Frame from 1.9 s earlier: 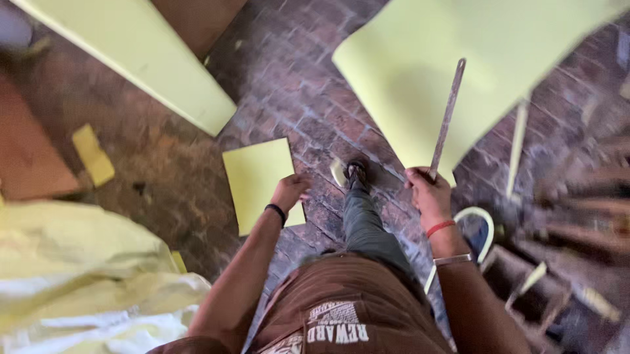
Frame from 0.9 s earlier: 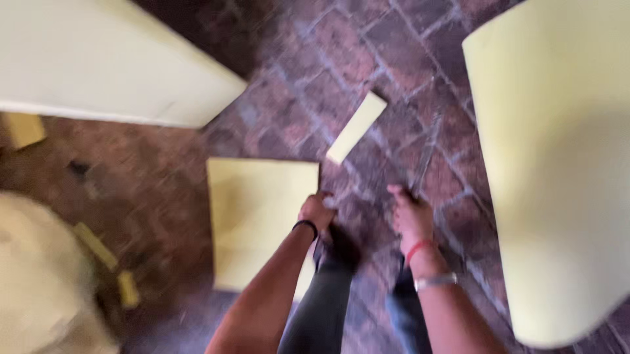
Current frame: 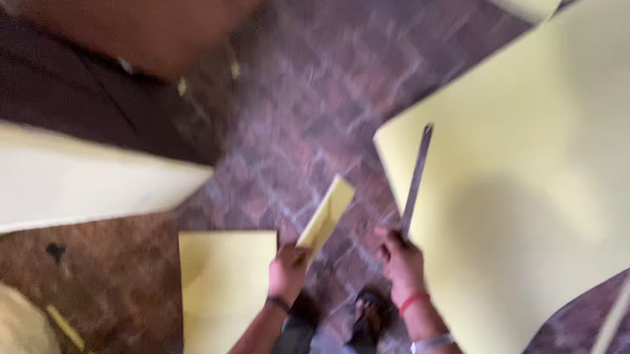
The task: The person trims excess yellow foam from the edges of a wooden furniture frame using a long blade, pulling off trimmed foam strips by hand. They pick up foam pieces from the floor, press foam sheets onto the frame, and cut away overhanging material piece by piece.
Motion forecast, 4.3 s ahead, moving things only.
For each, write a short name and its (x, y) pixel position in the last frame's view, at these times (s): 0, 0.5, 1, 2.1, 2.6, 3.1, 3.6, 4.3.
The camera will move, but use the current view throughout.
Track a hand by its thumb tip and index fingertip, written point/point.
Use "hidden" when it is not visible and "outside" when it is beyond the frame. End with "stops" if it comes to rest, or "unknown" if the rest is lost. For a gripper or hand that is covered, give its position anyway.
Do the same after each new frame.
long metal blade: (416, 182) outside hidden hidden hidden hidden hidden hidden
wide yellow foam strip: (325, 216) (392, 14) outside hidden hidden hidden hidden hidden
left hand: (304, 254)/(307, 247) (313, 138)/(323, 114) outside unknown
right hand: (382, 232)/(377, 235) (498, 14)/(492, 8) unknown

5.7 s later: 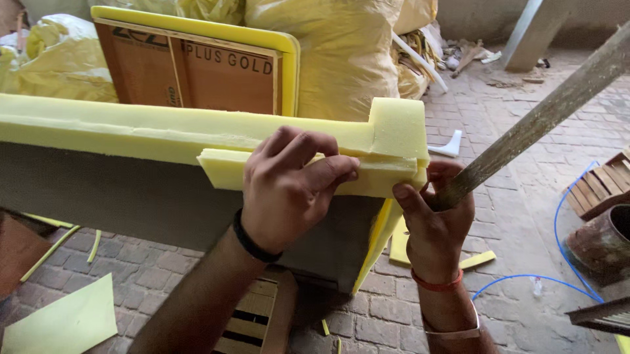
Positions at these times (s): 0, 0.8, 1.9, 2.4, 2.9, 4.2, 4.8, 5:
long metal blade: (537, 116) (533, 86) (394, 104) (379, 147) (394, 253) (500, 128) (513, 133) (484, 114)
wide yellow foam strip: (320, 173) (325, 162) (337, 169) (348, 175) (392, 177) (374, 175) (400, 176) (396, 170)
left hand: (347, 175)/(352, 166) (362, 175)/(330, 98) (338, 160)/(328, 145) (340, 158)/(332, 151) (345, 161)/(333, 151) (363, 163)/(348, 128) (414, 175)/(400, 115) (411, 176)/(394, 127)
right hand: (399, 186)/(426, 165) (397, 166)/(428, 144) (347, 208)/(372, 183) (345, 229)/(362, 211) (350, 276)/(360, 268) (405, 179)/(419, 160) (460, 196)/(463, 180) (448, 189)/(447, 174)

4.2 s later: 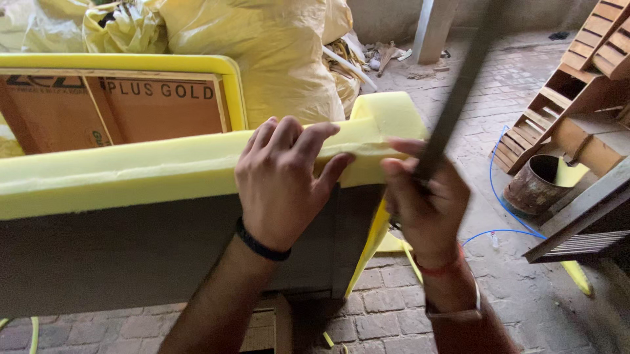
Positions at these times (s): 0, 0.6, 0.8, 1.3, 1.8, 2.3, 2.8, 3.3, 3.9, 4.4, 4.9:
long metal blade: (458, 103) (461, 108) (433, 97) (392, 96) (404, 95) (417, 93) (411, 80) (382, 187) (400, 166) (391, 159) (386, 157)
wide yellow foam strip: (366, 165) (388, 161) (382, 157) (361, 146) (356, 144) (362, 145) (364, 142) (362, 145) (380, 144) stops
left hand: (351, 158)/(331, 128) (394, 160)/(372, 108) (391, 161)/(367, 121) (359, 134)/(343, 105) (353, 150)/(347, 108) (350, 142)/(351, 106) (367, 151)/(363, 103) (333, 141)/(331, 115) (387, 154)/(375, 150) (398, 162)/(375, 150) (384, 154)/(371, 155)
right hand: (388, 165)/(396, 145) (433, 170)/(431, 157) (419, 167)/(415, 155) (401, 173)/(392, 167) (375, 150)/(381, 143) (388, 164)/(389, 161) (364, 161)/(375, 154) (435, 177)/(438, 170) (425, 162)/(428, 161) (411, 158)/(407, 154) (417, 153)/(416, 149)

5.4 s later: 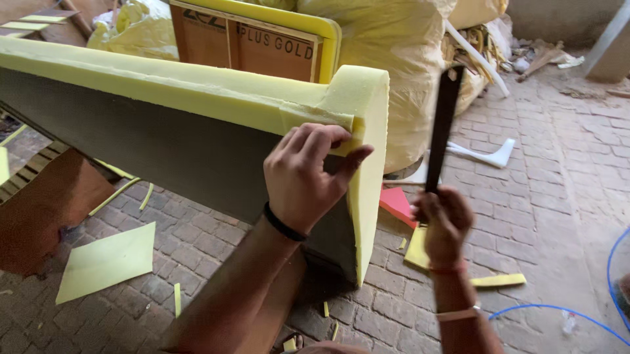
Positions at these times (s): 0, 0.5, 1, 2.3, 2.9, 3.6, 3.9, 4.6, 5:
long metal blade: (442, 133) (389, 96) (392, 109) (426, 116) (422, 121) (393, 206) (420, 250) (454, 107) (426, 82)
wide yellow foam strip: (317, 124) (317, 124) (317, 124) (318, 150) (317, 153) (322, 158) (313, 151) (291, 131) (291, 131)
thin yellow foam sliver: hidden hidden hidden hidden hidden hidden hidden (335, 209) (290, 180)
left hand: (366, 150)/(341, 142) (367, 150)/(359, 147) (322, 130)/(315, 123) (366, 142)/(357, 130) (363, 142)/(360, 128) (367, 138)/(362, 127) (370, 171)/(368, 152) (319, 220)/(318, 215) (292, 195)/(283, 181)
right hand: (433, 197)/(431, 194) (373, 166)/(366, 170) (381, 179)/(372, 180) (371, 194)/(389, 182) (371, 199)/(381, 188) (369, 246)/(380, 232) (380, 270)/(392, 269) (397, 163)/(401, 162) (378, 127)/(388, 132)

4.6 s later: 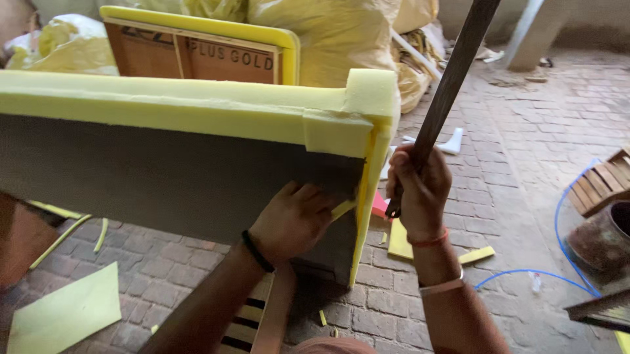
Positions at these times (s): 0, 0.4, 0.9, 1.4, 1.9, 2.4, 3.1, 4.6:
long metal blade: (445, 98) (419, 78) (426, 85) (410, 83) (389, 171) (436, 173) (346, 117) (334, 144)
thin yellow foam sliver: (342, 209) (294, 187) (300, 231) (310, 219) (357, 230) hidden hidden hidden
left hand: (327, 223)/(326, 218) (298, 202)/(286, 189) (301, 243)/(292, 223) (309, 231)/(310, 192) (360, 246)/(333, 206) (329, 168)/(303, 134) (341, 133)/(310, 84) (339, 125)/(338, 115)
right hand: (399, 156)/(402, 154) (378, 124)/(387, 128) (365, 143)/(386, 136) (370, 148)/(375, 137) (367, 231)/(363, 230) (413, 212)/(416, 219) (349, 180)/(337, 182) (337, 197)/(334, 198)

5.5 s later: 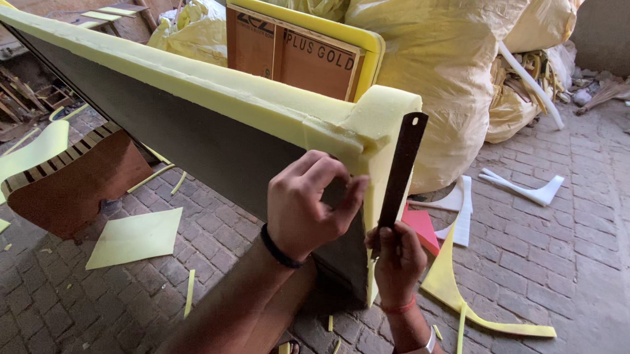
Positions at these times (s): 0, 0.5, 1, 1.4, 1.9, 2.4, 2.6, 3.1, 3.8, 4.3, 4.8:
long metal blade: (399, 177) (386, 168) (389, 155) (382, 173) (375, 182) (468, 164) (472, 111) (474, 86) (443, 142) (408, 190) (409, 171)
small yellow foam scrap: hidden hidden (370, 183) (377, 174) (373, 177) (334, 206) (336, 234) (302, 300) hidden hidden hidden
left hand: (364, 175)/(343, 179) (367, 159)/(357, 157) (370, 161)/(360, 160) (372, 162)/(359, 162) (365, 169)/(356, 165) (336, 219)/(319, 201) (314, 214)/(337, 203) (387, 144)/(392, 104) (358, 150)/(352, 129) (361, 150)/(349, 124) (362, 148)/(349, 120)
right hand: (385, 226)/(384, 224) (380, 218)/(376, 216) (378, 219)/(376, 217) (373, 223)/(370, 222) (370, 227)/(368, 226) (437, 224)/(429, 216) (415, 186)/(428, 172) (395, 154)/(404, 137) (406, 214)/(408, 209) (381, 232)/(386, 227) (380, 230)/(384, 226)

